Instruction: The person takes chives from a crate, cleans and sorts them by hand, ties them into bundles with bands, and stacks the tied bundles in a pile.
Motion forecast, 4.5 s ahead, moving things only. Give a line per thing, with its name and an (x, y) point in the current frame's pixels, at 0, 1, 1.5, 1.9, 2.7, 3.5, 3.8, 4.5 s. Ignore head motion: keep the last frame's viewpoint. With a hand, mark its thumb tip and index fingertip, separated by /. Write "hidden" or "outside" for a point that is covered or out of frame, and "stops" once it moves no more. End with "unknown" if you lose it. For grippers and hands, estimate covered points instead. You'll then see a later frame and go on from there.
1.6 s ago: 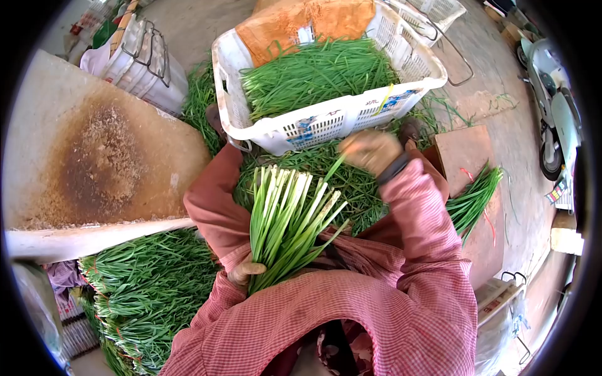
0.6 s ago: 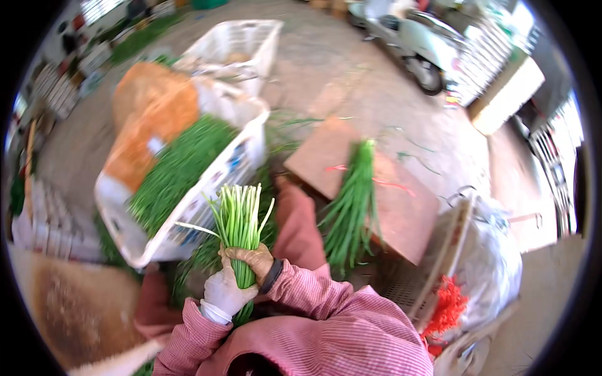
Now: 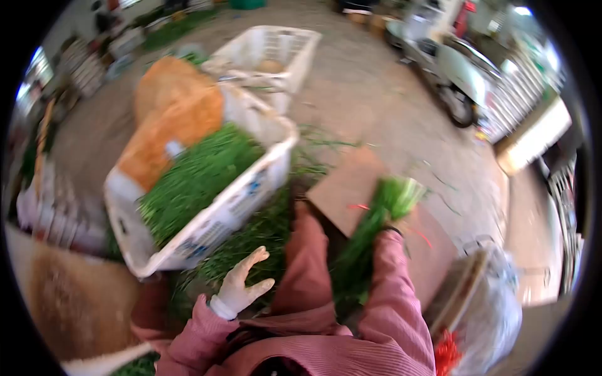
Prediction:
bunch of green chives: hidden hidden (163, 221) (161, 196) (76, 167) (108, 297) (119, 317) (170, 342)
left hand: (271, 284)/(262, 249) (138, 246)/(127, 239) (140, 247)/(129, 240) (129, 238)/(108, 230) (74, 245)/(75, 234) (121, 319)/(110, 287) (151, 366)/(147, 339) outside
right hand: (377, 213)/(400, 195) (160, 241)/(148, 222) (163, 230)/(163, 223) (149, 189)/(146, 185) (62, 127)/(61, 112) (113, 306)/(103, 286) (135, 320)/(129, 304) (162, 319)/(151, 310)

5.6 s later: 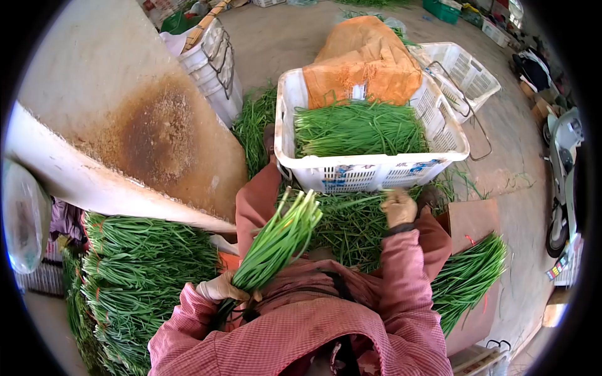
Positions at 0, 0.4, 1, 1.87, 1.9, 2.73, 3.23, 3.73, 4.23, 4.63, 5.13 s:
bunch of green chives: (271, 249) (278, 238) (276, 238) (281, 252) (280, 251) (276, 250) (279, 247) (278, 253) (277, 258) (278, 259) (303, 245)
left hand: (250, 301)/(259, 295) (263, 279)/(259, 260) (267, 284)/(267, 268) (267, 298)/(271, 285) (267, 298)/(271, 285) (264, 299)/(268, 288) (262, 287)/(257, 264) (254, 274)/(259, 254) (239, 278)/(253, 258) (237, 277)/(250, 254) (267, 281)/(264, 245)
right hand: (383, 194)/(380, 196) (335, 208)/(340, 186) (324, 224)/(322, 220) (325, 221)/(322, 220) (320, 220)/(316, 222) (376, 205)/(375, 202) (348, 220)/(355, 207) (384, 213)/(397, 202) (377, 198)/(371, 200) (323, 212)/(323, 212) (336, 206)/(313, 204)

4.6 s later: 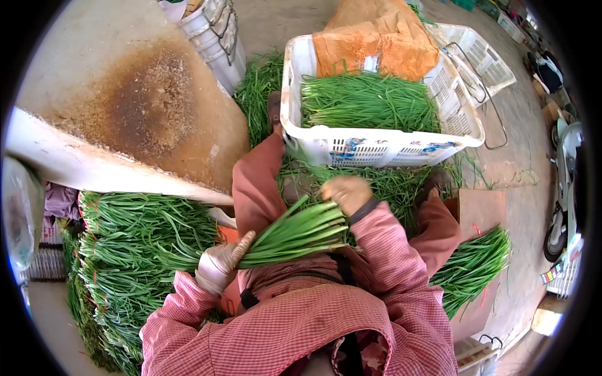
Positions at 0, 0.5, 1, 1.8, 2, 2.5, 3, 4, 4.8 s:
bunch of green chives: (282, 240) (309, 224) (332, 230) (311, 218) (322, 225) (299, 223) (261, 137) (337, 175) (339, 194)
left hand: (238, 259)/(252, 234) (270, 262)/(267, 223) (314, 261)/(336, 244) (307, 247)/(319, 235) (312, 261)/(328, 228) (340, 186)/(352, 179) (230, 47)/(232, 48) (333, 185)/(337, 137) (300, 130)/(293, 131)
right hand: (334, 189)/(333, 189) (346, 183)/(322, 179) (373, 163)/(325, 172) (394, 195)/(401, 176) (347, 187)/(335, 169) (334, 159)/(342, 114) (356, 203)/(358, 199) (336, 190)/(335, 170) (343, 210)/(357, 188)

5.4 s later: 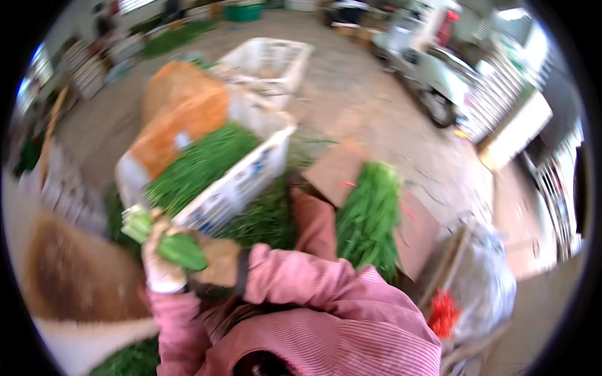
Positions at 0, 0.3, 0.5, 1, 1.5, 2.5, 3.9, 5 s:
bunch of green chives: (183, 250) (284, 194) (390, 203) (362, 208) hidden hidden hidden hidden
bunch of green chives: hidden hidden hidden hidden hidden (210, 151) (98, 252) (187, 316)
left hand: (155, 228)/(156, 211) (216, 177)/(225, 146) (234, 168)/(234, 150) (175, 179)/(170, 169) (233, 145)/(221, 138) (217, 164)/(212, 152) (112, 273)/(109, 245) (191, 332)/(182, 320)
right hand: (192, 268)/(189, 235) (290, 220)/(291, 186) (383, 182)/(390, 173) (370, 187)/(394, 177) (263, 184)/(262, 163) (203, 137)/(209, 121) (111, 274)/(108, 250) (181, 296)/(165, 284)

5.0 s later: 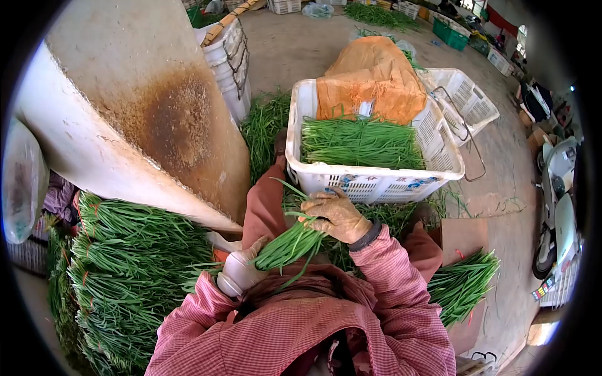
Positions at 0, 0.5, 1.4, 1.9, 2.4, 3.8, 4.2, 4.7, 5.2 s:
bunch of green chives: (282, 249) (286, 247) (299, 253) (294, 255) (282, 248) (301, 249) (302, 254) (298, 250) (311, 251)
left hand: (273, 263)/(273, 247) (282, 284)/(284, 256) (278, 275)/(280, 249) (270, 272)/(277, 245) (274, 286)/(283, 269) (295, 266)/(304, 249) (300, 269)/(301, 248) (295, 266)/(297, 244) (301, 263)/(295, 203)
right hand: (308, 235)/(300, 213) (381, 193)/(381, 189) (323, 231)/(340, 192) (325, 238)/(329, 219) (386, 214)/(398, 212) (330, 251)/(326, 245) (364, 223)/(382, 196) (426, 192)/(433, 188) (341, 212)/(320, 209)

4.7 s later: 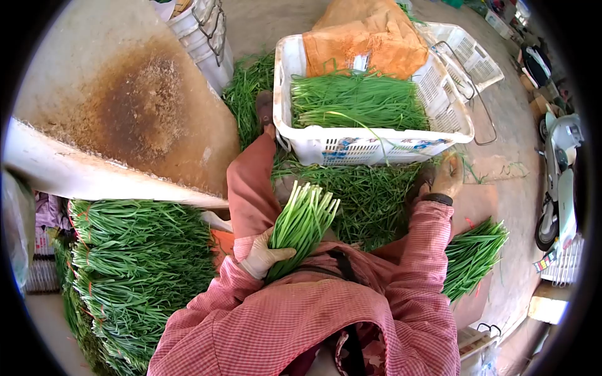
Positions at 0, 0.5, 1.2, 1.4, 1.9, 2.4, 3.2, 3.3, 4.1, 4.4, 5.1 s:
bunch of green chives: (296, 233) (311, 235) (310, 232) (306, 228) (311, 230) (309, 228) (322, 231) (319, 232) (325, 243) (312, 245) (294, 148)
left hand: (295, 252)/(295, 226) (301, 254)/(287, 183) (303, 260)/(293, 214) (303, 253)/(284, 207) (305, 254)/(299, 212) (304, 255)/(302, 218) (326, 242)/(330, 200) (302, 199)/(325, 183) (335, 211)/(333, 203) (319, 150)/(330, 145) (277, 57)/(281, 40)
right hand: (438, 158)/(445, 155) (344, 187)/(319, 184) (373, 187)/(375, 181) (382, 184)/(407, 161) (373, 164)/(390, 129) (390, 150)/(387, 140) (340, 190)/(341, 170) (343, 188)/(347, 173) (358, 188)/(367, 175) (342, 194)/(350, 182) (310, 210)/(300, 171)

